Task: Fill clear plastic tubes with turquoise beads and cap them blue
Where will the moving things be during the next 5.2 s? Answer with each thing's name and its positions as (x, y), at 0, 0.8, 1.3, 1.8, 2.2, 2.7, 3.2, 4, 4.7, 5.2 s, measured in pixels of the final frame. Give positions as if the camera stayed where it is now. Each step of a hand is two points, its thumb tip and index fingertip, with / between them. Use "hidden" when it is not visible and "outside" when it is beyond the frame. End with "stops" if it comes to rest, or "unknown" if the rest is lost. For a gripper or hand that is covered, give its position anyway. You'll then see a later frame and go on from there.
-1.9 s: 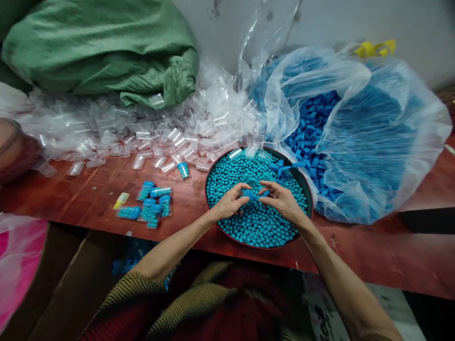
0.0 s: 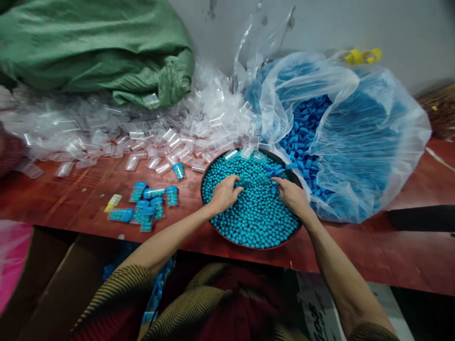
clear tube of turquoise beads: (240, 185) (243, 188) (243, 192) (243, 194) (243, 195) (242, 195) (243, 198) (242, 200) (244, 204) (218, 198)
blue cap: (274, 182) (266, 183) (256, 188) (249, 193) (255, 194) (251, 192) (246, 194) (246, 195) (245, 198) (221, 194)
left hand: (241, 188)/(240, 182) (244, 190)/(245, 187) (242, 194)/(244, 193) (245, 195)/(244, 196) (243, 196)/(242, 196) (246, 199)/(246, 193) (247, 197)/(247, 186) (247, 200)/(245, 192) (248, 201)/(247, 195) (221, 197)/(224, 189)
right hand: (277, 185)/(270, 179) (263, 187)/(261, 179) (260, 189)/(252, 185) (255, 193)/(248, 190) (259, 194)/(255, 195) (255, 196)/(251, 189) (256, 201)/(247, 196) (253, 195)/(251, 190) (233, 213)/(245, 189) (233, 210)/(237, 189)

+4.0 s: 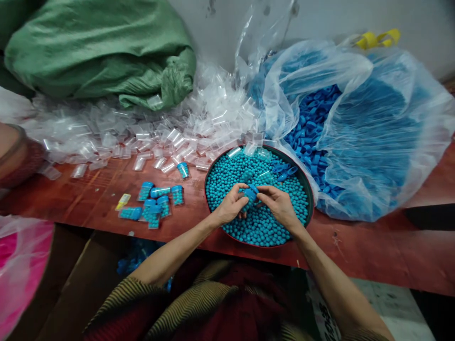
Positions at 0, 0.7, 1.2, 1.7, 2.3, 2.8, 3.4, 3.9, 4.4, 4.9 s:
clear tube of turquoise beads: (247, 198) (248, 202) (222, 196) (188, 192) stops
blue cap: (250, 193) (250, 196) (225, 192) (189, 185) stops
clear tube of turquoise beads: hidden hidden hidden hidden (252, 192) (246, 195) (243, 195) (241, 197) (244, 197) (245, 200)
blue cap: hidden hidden hidden hidden (278, 167) (262, 186) (262, 194) (259, 196) (251, 194) (248, 197)
left hand: (252, 198)/(249, 190) (253, 198)/(252, 193) (225, 195)/(228, 187) (214, 190)/(219, 183) (255, 196)/(256, 192) (255, 198)/(254, 192) (249, 194)/(249, 188) (247, 200)/(248, 193) (251, 201)/(251, 188) (251, 200)/(252, 190)
right hand: (258, 193)/(256, 188) (237, 211)/(249, 187) (237, 208)/(241, 187) (266, 176)/(268, 169) (275, 173)/(271, 168) (264, 188)/(259, 182) (269, 190)/(264, 179) (263, 196)/(259, 196) (257, 198)/(248, 195) (256, 201)/(249, 199)

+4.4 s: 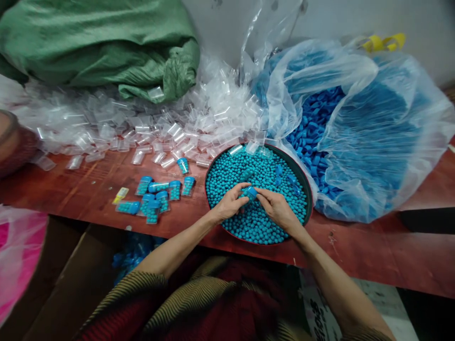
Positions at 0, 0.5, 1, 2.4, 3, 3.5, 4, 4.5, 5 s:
clear tube of turquoise beads: (245, 194) (245, 197) (246, 197) (178, 185) (155, 168) stops
blue cap: (252, 192) (248, 195) (250, 195) (186, 181) (150, 165) stops
clear tube of turquoise beads: hidden hidden hidden hidden (244, 172) (248, 177) (246, 184) (246, 188) (246, 193)
blue cap: hidden hidden hidden hidden (262, 182) (262, 172) (255, 179) (251, 185) (249, 189)
left hand: (251, 198)/(252, 186) (251, 198)/(252, 188) (252, 198)/(252, 188) (186, 185)/(187, 175) (249, 178)/(246, 171) (249, 180)/(251, 177) (246, 185)/(247, 186) (250, 189)/(247, 188) (253, 192)/(253, 185)
right hand: (257, 196)/(248, 193) (256, 198)/(249, 196) (260, 199)/(255, 186) (273, 178)/(272, 172) (264, 184)/(261, 177) (264, 175)/(259, 168) (259, 180)/(252, 174) (256, 184)/(251, 184) (254, 195)/(248, 192)

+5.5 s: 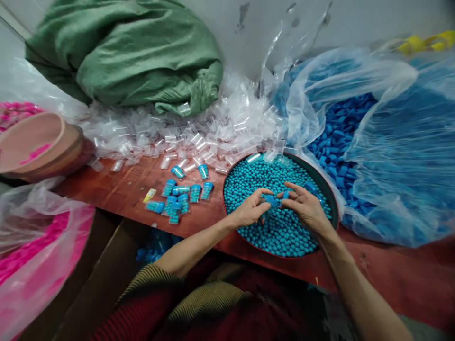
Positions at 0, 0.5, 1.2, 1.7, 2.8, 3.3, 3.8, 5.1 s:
clear tube of turquoise beads: (266, 202) (269, 207) (235, 194) (201, 173) hidden hidden hidden hidden
blue cap: (270, 200) (270, 201) (239, 191) (201, 169) hidden hidden hidden hidden
blue-capped bead tube: (203, 171) (203, 171) (203, 171) hidden (178, 174) (156, 193) hidden hidden
left hand: (270, 205)/(273, 194) (272, 207)/(275, 195) (238, 196)/(239, 186) (216, 182)/(216, 172) (171, 169)/(163, 169) (161, 193)/(155, 188) (175, 218)/(170, 205) (256, 165)/(255, 156)
right hand: (280, 200)/(280, 184) (258, 216)/(270, 191) (257, 211)/(266, 187) (259, 214)/(254, 207) (260, 215)/(256, 209) (260, 218)/(257, 210) (262, 217)/(259, 210) (307, 186)/(304, 185)

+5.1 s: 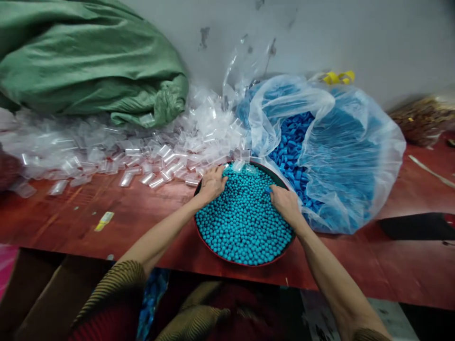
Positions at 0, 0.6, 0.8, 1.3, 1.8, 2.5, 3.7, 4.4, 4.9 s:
clear plastic tube: hidden hidden hidden (252, 190) (248, 191) (251, 199) (239, 214) (234, 220) (220, 198)
left hand: (226, 176)/(225, 167) (242, 175)/(239, 168) (240, 187)/(239, 179) (232, 182)/(231, 170) (241, 189)/(238, 184) (248, 203)/(253, 198) (244, 221)/(240, 201) (238, 228)/(238, 212) (219, 217)/(222, 208)
right hand: (272, 191)/(271, 191) (242, 175)/(238, 172) (246, 185)/(241, 183) (215, 246)/(211, 241) (249, 204)/(243, 200) (263, 197)/(262, 187) (242, 219)/(235, 218) (239, 228)/(238, 228) (224, 195)/(220, 194)

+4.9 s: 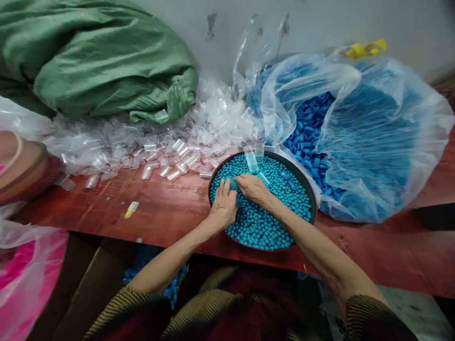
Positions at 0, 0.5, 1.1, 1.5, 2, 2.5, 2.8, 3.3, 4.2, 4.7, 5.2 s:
clear plastic tube: (263, 179) (263, 179) (257, 178) (248, 199) (245, 197) (217, 187) (234, 191) hidden hidden hidden hidden
left hand: (234, 205)/(237, 196) (244, 206)/(249, 191) (242, 211)/(245, 196) (243, 209)/(247, 195) (241, 207)/(243, 191) (218, 193)/(216, 178) (232, 198)/(232, 183) (237, 211)/(239, 195) (238, 211)/(240, 194) (243, 213)/(248, 186) (246, 208)/(246, 186)
right hand: (237, 184)/(233, 183) (248, 193)/(242, 194) (255, 179)/(256, 172) (249, 193)/(250, 191) (251, 187)/(248, 188) (222, 215)/(213, 210) (240, 202)/(240, 203) (245, 180)/(241, 181) (239, 176)/(237, 173) (252, 186)/(246, 178) (253, 182)/(248, 178)

